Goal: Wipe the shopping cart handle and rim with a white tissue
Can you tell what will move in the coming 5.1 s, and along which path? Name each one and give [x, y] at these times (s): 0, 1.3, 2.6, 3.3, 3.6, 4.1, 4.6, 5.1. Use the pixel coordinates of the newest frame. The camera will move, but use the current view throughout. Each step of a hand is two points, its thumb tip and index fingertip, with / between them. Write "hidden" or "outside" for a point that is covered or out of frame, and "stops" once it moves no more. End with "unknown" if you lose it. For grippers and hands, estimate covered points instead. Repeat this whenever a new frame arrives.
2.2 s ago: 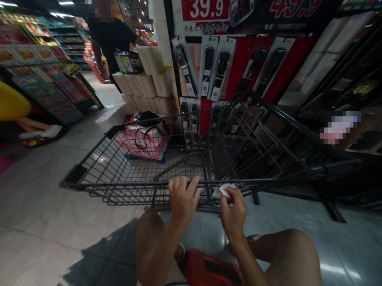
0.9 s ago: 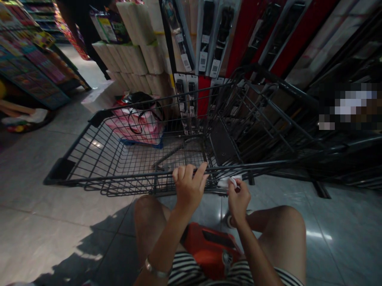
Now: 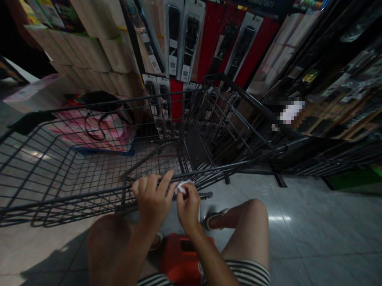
white tissue: [183, 188] [198, 193] [196, 190] [184, 191] [185, 192] [190, 191] [182, 191] [188, 193]
right hand: [181, 190]/[178, 189] [202, 192]/[202, 192] [200, 191]/[196, 188] [190, 191]/[185, 186] [190, 194]/[185, 190] [194, 193]/[191, 189] [186, 188]/[183, 194] [192, 195]/[187, 195]

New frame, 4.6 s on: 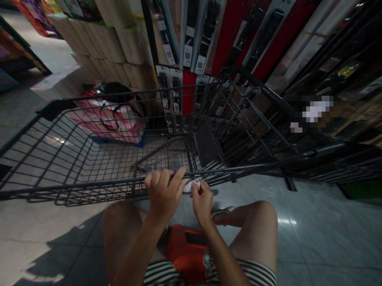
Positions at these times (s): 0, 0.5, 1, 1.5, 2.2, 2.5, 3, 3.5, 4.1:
white tissue: [192, 186] [197, 188] [212, 181] [200, 185] [216, 178] [214, 178] [195, 185] [206, 180] [196, 181]
right hand: [196, 183]/[192, 189] [201, 191]/[196, 190] [214, 178]/[210, 182] [203, 184]/[201, 187] [218, 177]/[221, 175] [214, 179]/[216, 176] [197, 184]/[196, 184] [207, 181]/[209, 180] [193, 184]/[193, 184]

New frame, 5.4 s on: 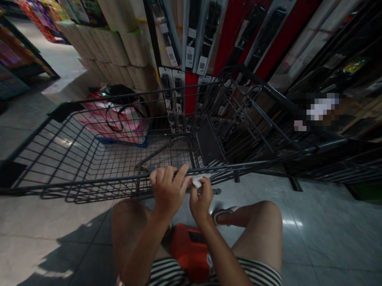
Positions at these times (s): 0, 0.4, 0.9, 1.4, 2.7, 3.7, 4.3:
white tissue: [197, 182] [191, 186] [203, 185] [201, 180] [217, 179] [203, 183] [215, 177]
right hand: [196, 183]/[195, 182] [190, 186]/[187, 184] [206, 188]/[206, 188] [200, 180]/[199, 182] [214, 183]/[216, 183] [202, 186]/[202, 186] [212, 177]/[215, 178]

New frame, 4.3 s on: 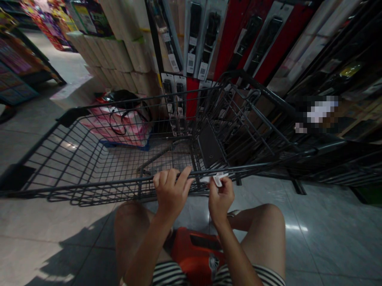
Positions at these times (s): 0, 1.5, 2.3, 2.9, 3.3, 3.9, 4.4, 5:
white tissue: [216, 180] [223, 180] [210, 188] [234, 179] [220, 183] [230, 194] [233, 182] [221, 189]
right hand: [213, 180]/[216, 180] [220, 180]/[222, 179] [211, 188]/[211, 192] [227, 175]/[226, 179] [216, 181]/[217, 188] [231, 195]/[233, 193] [235, 180]/[234, 180] [223, 187]/[225, 191]

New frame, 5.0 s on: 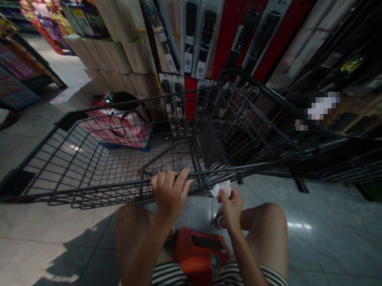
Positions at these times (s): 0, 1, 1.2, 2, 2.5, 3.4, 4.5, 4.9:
white tissue: [221, 189] [222, 183] [218, 188] [214, 183] [214, 191] [202, 185] [204, 183] [200, 185]
right hand: [223, 187]/[225, 191] [219, 182]/[221, 181] [217, 187]/[218, 187] [212, 183]/[212, 182] [213, 191]/[212, 190] [201, 185]/[201, 186] [203, 182]/[203, 182] [195, 188]/[196, 185]

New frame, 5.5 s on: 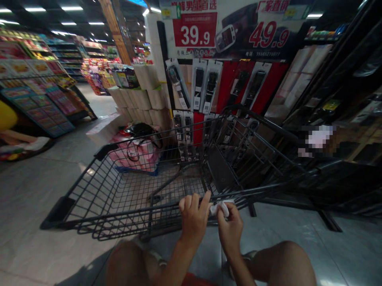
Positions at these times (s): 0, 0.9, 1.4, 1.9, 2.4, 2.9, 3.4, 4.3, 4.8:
white tissue: [221, 209] [222, 218] [221, 208] [223, 208] [227, 208] [217, 207] [222, 212] [203, 214] [200, 213]
left hand: [207, 200]/[208, 192] [214, 200]/[215, 191] [212, 202]/[214, 192] [205, 208]/[210, 194] [180, 207]/[180, 198] [183, 205]/[180, 200] [184, 205]/[182, 200] stops
right hand: [220, 208]/[220, 207] [219, 218]/[219, 217] [214, 208]/[215, 209] unknown

